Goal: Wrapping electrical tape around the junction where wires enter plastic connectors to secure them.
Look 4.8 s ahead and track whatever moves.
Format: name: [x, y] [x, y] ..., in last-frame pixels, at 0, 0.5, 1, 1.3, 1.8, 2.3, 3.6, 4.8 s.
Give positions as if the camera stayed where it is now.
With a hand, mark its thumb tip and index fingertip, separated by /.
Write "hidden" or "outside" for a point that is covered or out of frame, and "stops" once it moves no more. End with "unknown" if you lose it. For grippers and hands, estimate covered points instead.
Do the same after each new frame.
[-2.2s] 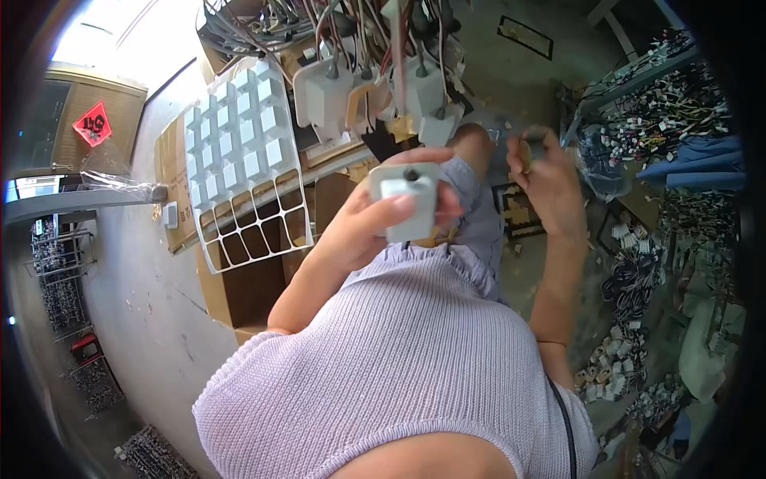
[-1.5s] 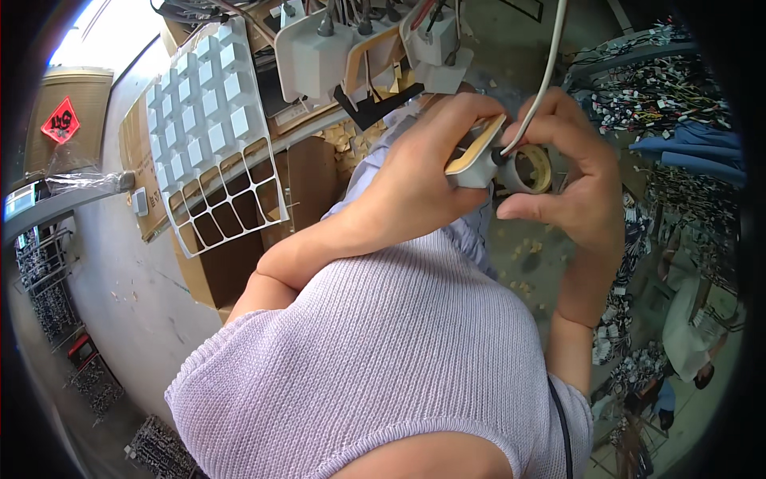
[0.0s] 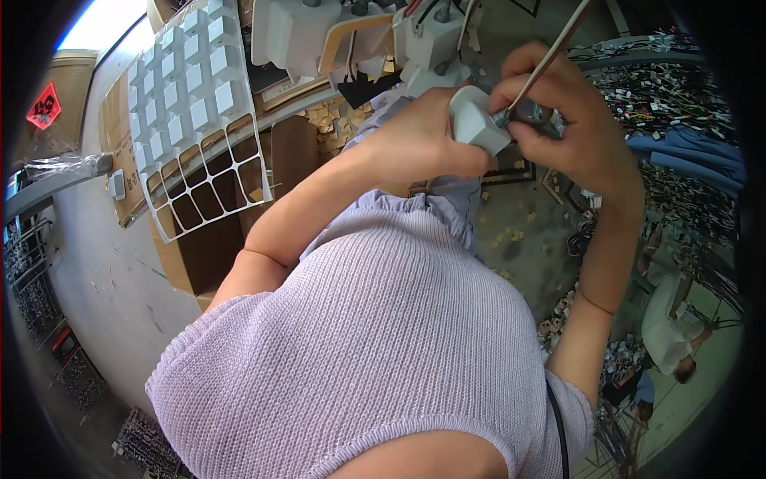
white square plastic connector with wires: [476, 121] [461, 157] [457, 164] [460, 161] [453, 99] [469, 180] [463, 145] [473, 116]
nearly empty gray tape roll: [535, 116] [503, 102] [469, 90] [477, 97] [506, 135] [457, 105] [521, 125] [527, 127]
left hand: [482, 168]/[492, 134] [459, 197]/[495, 193] [454, 204]/[490, 203] [461, 207]/[494, 205] [467, 135]/[469, 81] [458, 197]/[511, 214] [465, 177]/[498, 171] [487, 149]/[489, 104]
right hand: [515, 135]/[500, 105] [511, 138]/[505, 132] [505, 133]/[496, 132] [510, 150]/[497, 142] [495, 155]/[500, 114] [521, 137]/[503, 70] [517, 143]/[507, 124] [530, 133]/[505, 110]

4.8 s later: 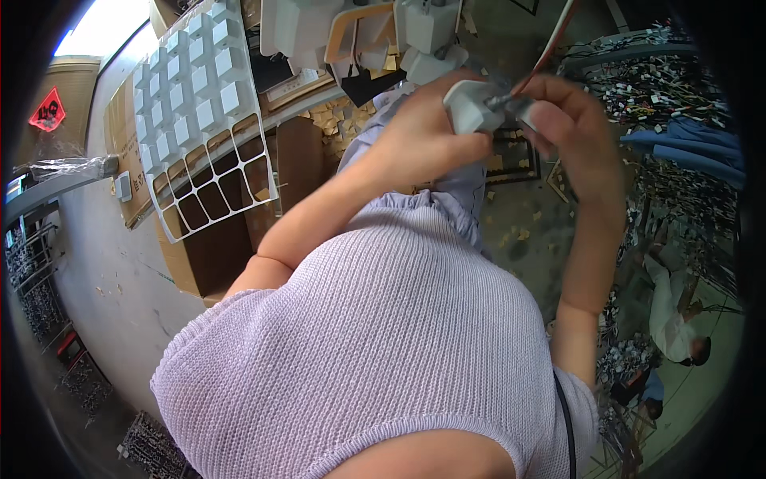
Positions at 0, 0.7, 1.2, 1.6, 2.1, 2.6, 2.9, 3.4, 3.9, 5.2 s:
white square plastic connector with wires: [474, 108] [455, 102] [449, 115] [445, 115] [434, 113] [448, 176] [439, 207] [393, 168] [350, 135] [445, 99]
nearly empty gray tape roll: [527, 114] [539, 119] [518, 130] [536, 134] [516, 151] [436, 84] [522, 123] [498, 263] hidden hidden
left hand: [490, 139]/[489, 96] [469, 137]/[466, 84] [472, 146]/[472, 100] [473, 130]/[482, 99] [453, 124]/[455, 90] [461, 104]/[478, 153] [458, 128]/[473, 184] [351, 260]/[370, 242] [349, 166]/[366, 89] [128, 108]/[128, 110]
right hand: [530, 119]/[505, 99] [505, 117]/[515, 95] [512, 126]/[510, 105] [507, 130]/[510, 118] [484, 141]/[493, 127] [540, 87]/[509, 21] [489, 153]/[482, 136] [480, 300]/[470, 288] [531, 147]/[519, 145] [454, 119]/[467, 80]

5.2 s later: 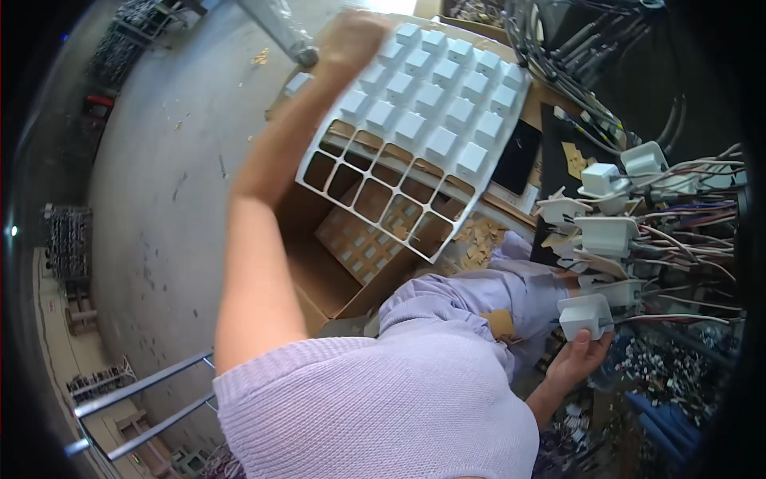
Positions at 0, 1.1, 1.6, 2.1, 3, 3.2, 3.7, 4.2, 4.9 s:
white square plastic connector with wires: [585, 317] [601, 324] [592, 317] [592, 320] [590, 324] [590, 323] [589, 326] [589, 329] [592, 321]
clear plastic sleeve of tape rolls: [287, 34] hidden [311, 55] [318, 53] [322, 51] [328, 47] [334, 39] [354, 36] [322, 34]
left hand: [396, 51]/[392, 51] [303, 65]/[302, 68] [298, 55]/[294, 52] [318, 56]/[305, 43] [324, 41]/[318, 43] [339, 42]/[334, 33] [344, 40]/[334, 30] [360, 34]/[344, 38] [330, 46]/[323, 48]
right hand: [583, 337]/[601, 314] [606, 341]/[618, 330] [598, 333]/[608, 321] [595, 338]/[603, 324] [591, 342]/[603, 330] [590, 341]/[603, 329] [590, 344]/[603, 330] [588, 346]/[602, 334] [594, 340]/[604, 326]

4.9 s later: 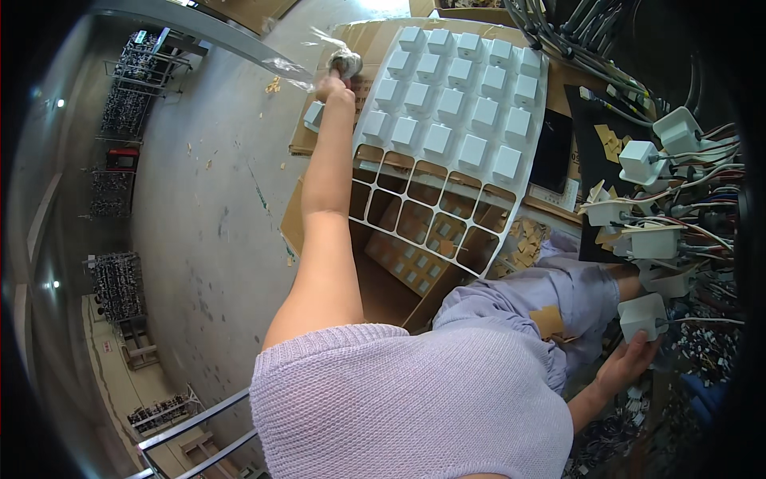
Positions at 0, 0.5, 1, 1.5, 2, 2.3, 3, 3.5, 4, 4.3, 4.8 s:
white square plastic connector with wires: [643, 317] [644, 318] [644, 320] [642, 323] [640, 322] [639, 322] [642, 322] [670, 286] stops
full gray tape roll: [342, 65] [352, 65] [352, 58] [357, 58] [354, 62] [346, 57] [407, 73] [633, 354] [635, 369] [636, 346] [637, 360]
clear plastic sleeve of tape rolls: [323, 57] [313, 44] [315, 38] [308, 46] [301, 49] [294, 55] [326, 54] stops
left hand: [336, 66]/[330, 70] [351, 75]/[350, 61] [332, 56]/[304, 43] [354, 63]/[356, 45] [351, 68]/[356, 44] [352, 62]/[340, 40] [388, 63]/[397, 48] [631, 375]/[649, 345] [639, 365]/[637, 354] [645, 354]/[639, 348] [651, 338]/[646, 341]
right hand: [645, 338]/[656, 319] [646, 338]/[656, 319] [644, 340]/[656, 321] [642, 342]/[654, 324] [640, 341]/[652, 320] [639, 342]/[651, 319] [628, 341]/[649, 313] [601, 371]/[662, 358] [619, 375]/[660, 356] [630, 356]/[656, 336] [652, 363]/[659, 348]

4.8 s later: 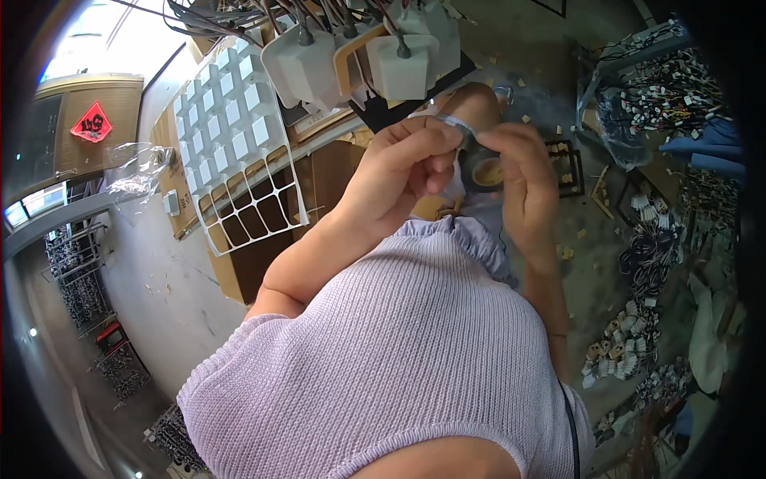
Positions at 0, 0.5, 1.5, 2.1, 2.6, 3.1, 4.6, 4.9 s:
white square plastic connector with wires: [402, 67] [401, 66] [435, 200] [435, 207] [453, 188] [439, 185] [402, 246] [401, 220]
full gray tape roll: [483, 169] [531, 151] [490, 163] [497, 168] [513, 160] [502, 154] [462, 185] [499, 192]
left hand: [446, 133]/[448, 143] [412, 82]/[384, 43] [405, 146]/[438, 131] [412, 149]/[451, 136] [442, 163]/[454, 148] [455, 167]/[444, 161] [428, 186]/[449, 203] [426, 196]/[428, 192]
right hand: [510, 155]/[496, 131] [540, 186]/[511, 115] [508, 218]/[445, 129] [510, 219]/[451, 127] [527, 209]/[472, 165] [509, 214]/[454, 70] [450, 240]/[416, 174] [466, 239]/[460, 188]

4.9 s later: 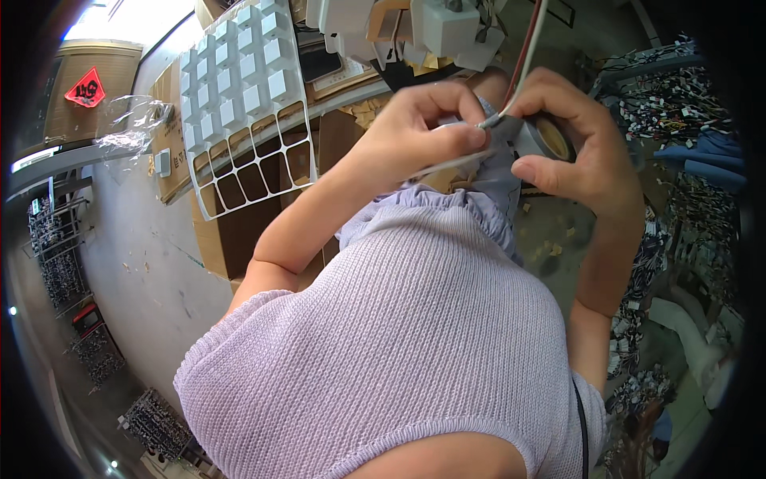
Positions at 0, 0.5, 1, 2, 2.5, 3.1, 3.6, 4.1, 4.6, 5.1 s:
white square plastic connector with wires: [452, 156] [470, 169] [464, 152] [416, 177] [387, 194] outside hidden hidden hidden hidden
full gray tape roll: [546, 139] [506, 106] [452, 76] [506, 116] [513, 182] [539, 50] [541, 1] [565, 14] [613, 93] [586, 77]
white square plastic connector with wires: hidden hidden hidden hidden hidden hidden hidden hidden [532, 113] [433, 93]
left hand: [479, 135]/[479, 133] [475, 105]/[493, 142] [482, 104]/[492, 109] [459, 132]/[462, 140] [375, 190]/[387, 181] unknown
right hand: [522, 174]/[516, 128] [523, 123]/[508, 38] [513, 155]/[507, 77] [478, 134]/[471, 107] [492, 217]/[499, 212] [372, 127]/[362, 119] outside outside [631, 49]/[587, 51] [609, 70]/[573, 52]

